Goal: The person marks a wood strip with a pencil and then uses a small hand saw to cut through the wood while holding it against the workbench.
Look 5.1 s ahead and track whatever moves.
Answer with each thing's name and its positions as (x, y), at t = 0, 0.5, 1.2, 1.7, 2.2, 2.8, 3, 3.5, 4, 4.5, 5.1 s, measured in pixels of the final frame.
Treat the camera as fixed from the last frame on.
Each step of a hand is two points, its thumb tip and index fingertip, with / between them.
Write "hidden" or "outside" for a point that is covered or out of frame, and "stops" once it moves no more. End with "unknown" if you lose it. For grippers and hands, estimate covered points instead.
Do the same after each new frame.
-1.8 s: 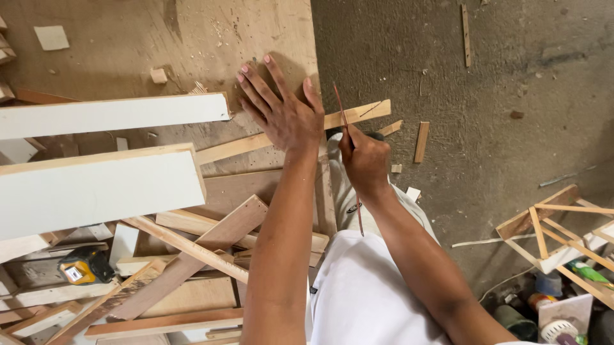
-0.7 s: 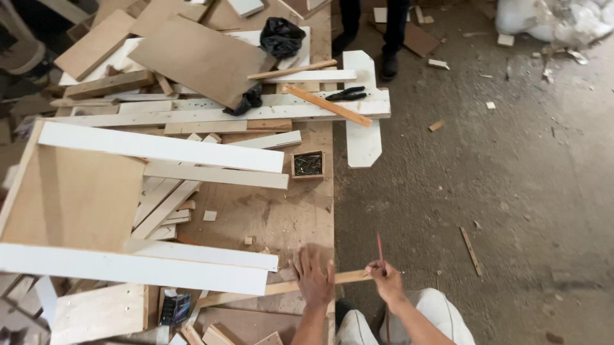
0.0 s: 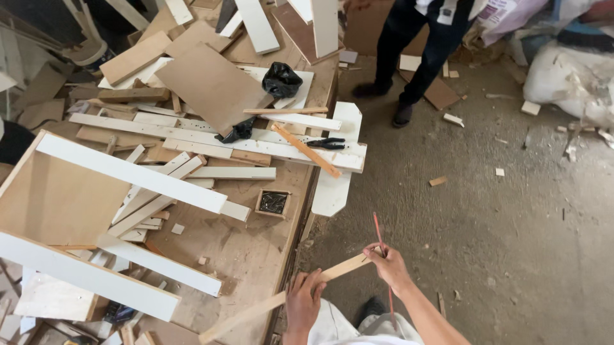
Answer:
long pale wood strip: (286, 297) (305, 286) (312, 298) (295, 266) (284, 260) (274, 265) (268, 264) (265, 259) (267, 258) (262, 263) (266, 256)
thin red saw blade: (386, 266) (385, 240) (394, 242) (389, 259) (370, 264) (361, 271) (353, 260) (330, 282) (315, 270) (315, 270) (318, 263)
left hand: (324, 285)/(318, 271) (327, 270)/(319, 256) (332, 281)/(323, 271) (317, 261)/(314, 252) (302, 253)/(296, 249) (303, 243)/(295, 232) (295, 238)/(292, 230) (292, 235)/(282, 220) (290, 235)/(282, 222) (294, 234)/(283, 223) (302, 225)/(287, 214)
right hand: (367, 251)/(366, 253) (362, 223)/(363, 219) (373, 237)/(370, 235) (370, 251)/(372, 249) (356, 251)/(360, 250) (349, 254)/(354, 252) (341, 245)/(346, 242) (328, 269)/(324, 268) (313, 257)/(314, 258) (311, 261)/(314, 263) (316, 252)/(317, 250)

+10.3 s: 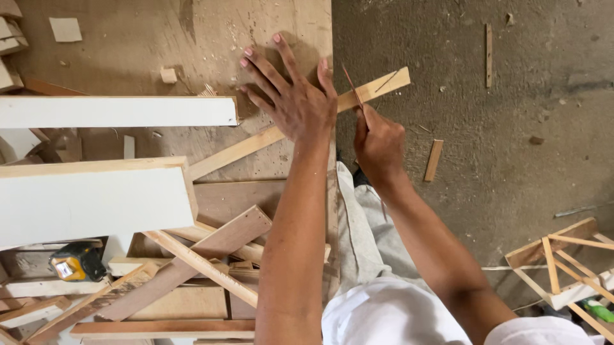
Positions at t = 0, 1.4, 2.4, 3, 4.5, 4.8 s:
thin red saw blade: (369, 139) (369, 146) (366, 142) (368, 146) (368, 151) (369, 152)
right hand: (359, 112)/(359, 116) (360, 116)/(356, 114) (360, 115)/(355, 122) (363, 117)/(359, 118) (366, 122)/(359, 119) (368, 121)/(358, 123)

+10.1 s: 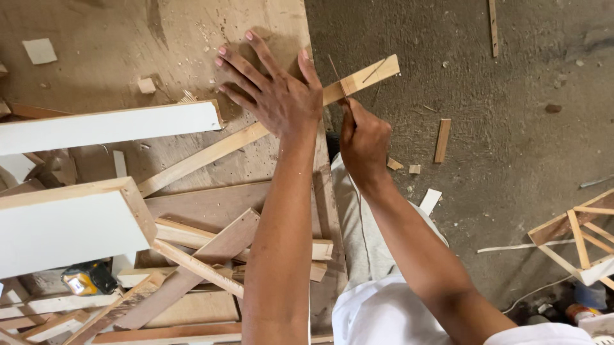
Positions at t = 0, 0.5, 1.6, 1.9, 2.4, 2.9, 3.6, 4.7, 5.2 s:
thin red saw blade: (353, 136) (352, 143) (348, 140) (352, 143) (353, 152) (353, 148) (353, 144) (360, 149) (358, 139)
right hand: (348, 107)/(340, 111) (349, 112)/(341, 112) (342, 117)/(339, 121) (342, 115)/(342, 126) (345, 117)/(342, 122) (345, 118)/(340, 125) (341, 112)/(338, 120) (347, 118)/(343, 124) (344, 112)/(341, 118)

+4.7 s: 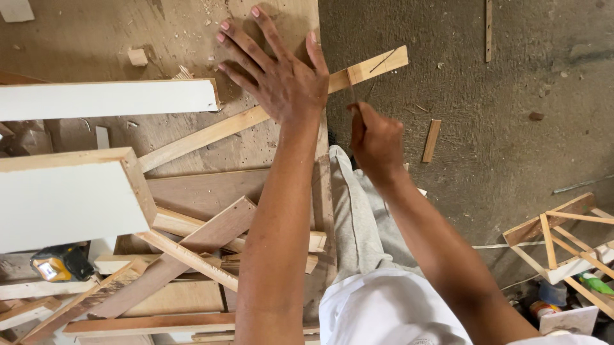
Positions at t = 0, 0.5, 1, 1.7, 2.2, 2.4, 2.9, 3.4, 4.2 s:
long pale wood strip: (261, 113) (260, 113) (259, 113) (259, 114) (260, 113) (259, 112) (249, 110) (234, 107) (231, 109)
thin red saw blade: (366, 140) (364, 128) (364, 125) (363, 130) (363, 126) (365, 139) (389, 175) (382, 136) (371, 142)
left hand: (311, 34)/(252, 8) (310, 35)/(253, 12) (310, 34)/(251, 11) (319, 36)/(253, 13) (318, 36)/(253, 13) (320, 34)/(252, 11) (316, 31)/(248, 4) (313, 20)/outside (313, 23)/outside
right hand: (354, 106)/(349, 112) (352, 99)/(347, 106) (352, 96)/(350, 102) (353, 96)/(351, 105) (353, 93)/(349, 104) (356, 106)/(348, 115) (371, 134)/(362, 133) (353, 82)/(357, 92) (345, 90)/(351, 94)

